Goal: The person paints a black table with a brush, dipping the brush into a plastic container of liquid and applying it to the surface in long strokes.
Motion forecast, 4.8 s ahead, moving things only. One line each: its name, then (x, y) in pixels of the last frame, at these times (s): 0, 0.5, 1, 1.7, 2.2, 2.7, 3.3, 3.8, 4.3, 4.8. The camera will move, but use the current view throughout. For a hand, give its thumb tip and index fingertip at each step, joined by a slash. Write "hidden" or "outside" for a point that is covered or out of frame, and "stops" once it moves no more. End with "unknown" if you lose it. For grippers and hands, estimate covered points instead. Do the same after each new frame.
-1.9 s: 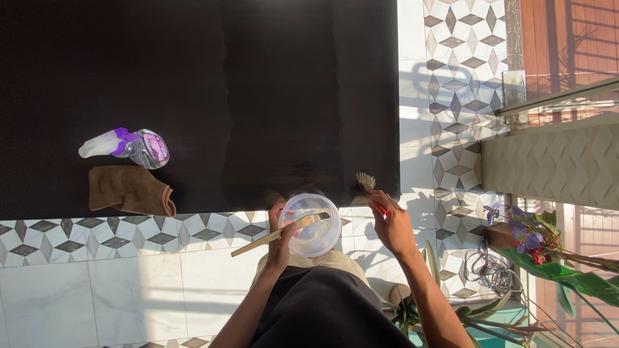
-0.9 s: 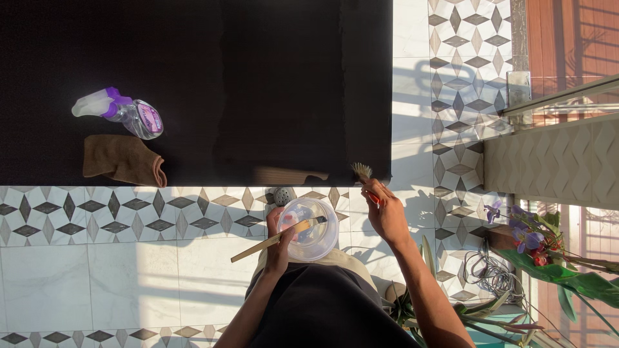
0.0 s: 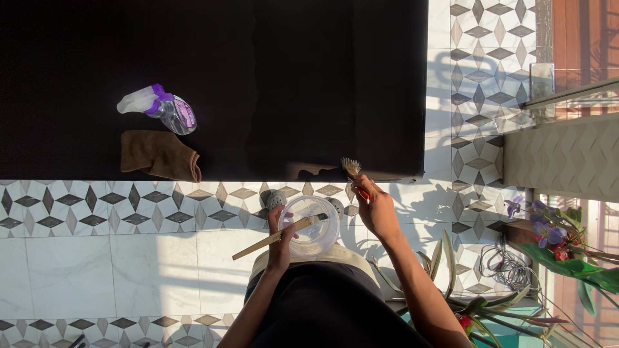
red-handled paintbrush: (358, 179) (338, 189) (333, 188) (356, 151) (362, 150) (338, 174) (293, 180) (282, 187) (271, 178) (253, 170)
clear round plastic container: (309, 226) (285, 224) (275, 222) (287, 213) (288, 208) (279, 211) (242, 217) (231, 225) (229, 226) (223, 213)
long wooden-handled brush: (280, 237) (255, 232) (245, 230) (257, 222) (259, 219) (249, 221) (211, 224) (199, 231) (197, 232) (192, 222)
left hand: (292, 227)/(284, 207) (267, 223)/(260, 202) (257, 221)/(252, 201) (270, 212)/(264, 192) (271, 209)/(263, 191) (262, 211)/(255, 192) (224, 216)/(222, 195) (213, 224)/(212, 201) (211, 225)/(211, 202) (204, 213)/(202, 191)
right hand: (356, 190)/(356, 180) (335, 200)/(334, 195) (330, 200)/(330, 196) (350, 159)/(351, 156) (359, 159)/(357, 156) (338, 185)/(334, 179) (291, 193)/(290, 186) (277, 198)/(276, 194) (267, 191)/(266, 186) (250, 182)/(248, 175)

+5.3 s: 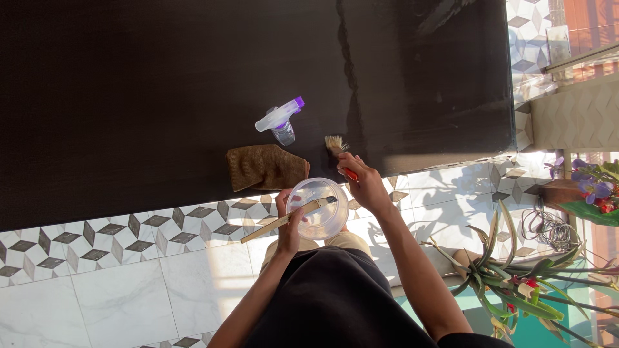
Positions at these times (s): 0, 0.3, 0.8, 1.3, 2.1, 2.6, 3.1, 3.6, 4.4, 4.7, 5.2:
red-handled paintbrush: (342, 159) (360, 149) (366, 136) (364, 123) (364, 120) (361, 101) (352, 99) (345, 97) (348, 86) (350, 92) (350, 62)
clear round plastic container: (317, 208) (325, 206) (341, 194) (343, 187) (341, 186) (344, 169) (333, 170) (320, 174) (312, 169) (317, 153) (323, 135)
long wooden-handled brush: (289, 219) (296, 216) (314, 207) (317, 201) (313, 195) (316, 178) (304, 180) (290, 183) (282, 178) (287, 163) (296, 148)
left hand: (300, 208)/(292, 190) (308, 207)/(301, 189) (324, 197)/(315, 179) (328, 190)/(317, 173) (324, 187)/(316, 168) (328, 169)/(312, 148) (315, 171)/(291, 148) (301, 174)/(279, 152) (294, 169)/(289, 148) (299, 154)/(292, 132) (307, 136)/(296, 117)
right hand: (342, 171)/(338, 165) (358, 161)/(357, 156) (369, 147)/(363, 143) (366, 136)/(362, 129) (368, 131)/(363, 126) (363, 113)/(359, 105) (354, 113)/(351, 108) (349, 110)/(345, 105) (346, 100)/(345, 91) (352, 103)/(349, 98) (350, 74)/(348, 69)

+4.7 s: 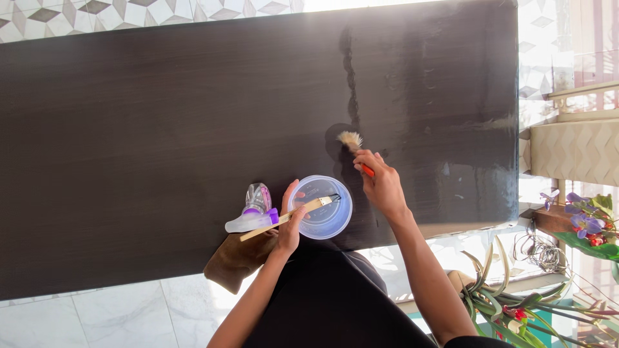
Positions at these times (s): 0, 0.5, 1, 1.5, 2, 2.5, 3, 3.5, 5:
red-handled paintbrush: (358, 154) (360, 123) (355, 99) (343, 88) (339, 78) (344, 43) (338, 14) (349, 23) (356, 195)
clear round plastic container: (320, 207) (327, 188) (339, 171) (319, 155) (309, 141) (312, 132) (317, 130) (327, 146) (367, 251)
long wooden-handled brush: (289, 217) (299, 202) (312, 186) (292, 170) (281, 156) (282, 149) (287, 147) (299, 163) (341, 256)
left hand: (302, 208)/(295, 182) (310, 191)/(300, 166) (323, 173)/(311, 151) (301, 156)/(290, 135) (290, 142)/(280, 121) (292, 134)/(282, 113) (297, 132)/(287, 112) (309, 150)/(297, 128) (356, 261)/(354, 230)
right hand: (359, 166)/(356, 160) (358, 135)/(357, 130) (355, 115)/(353, 106) (347, 106)/(344, 96) (344, 94)/(340, 84) (344, 60)/(342, 51) (338, 33)/(336, 23) (351, 40)/(348, 32) (366, 210)/(358, 202)

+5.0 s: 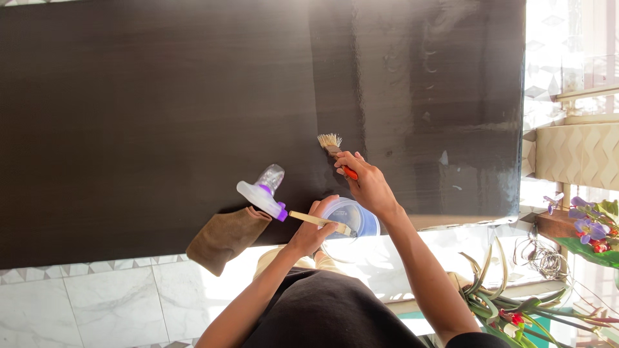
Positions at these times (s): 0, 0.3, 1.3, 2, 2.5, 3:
red-handled paintbrush: (338, 157) (341, 173) (367, 237) (337, 217) (281, 196) (233, 160)
clear round plastic container: (348, 218) (348, 228) (319, 250) (311, 225) (252, 203) (215, 167)
long wooden-handled brush: (322, 222) (325, 237) (293, 261) (281, 235) (215, 213) (186, 180)
left hand: (336, 227)/(337, 198) (339, 238)/(338, 209) (304, 255)/(295, 231) (293, 230)/(284, 205) (231, 204)/(225, 186) (196, 172)/(191, 159)
right hand: (346, 172)/(339, 164) (348, 188)/(343, 180) (372, 246)/(368, 235) (334, 218)/(334, 202) (270, 199)/(273, 181) (231, 181)/(235, 165)

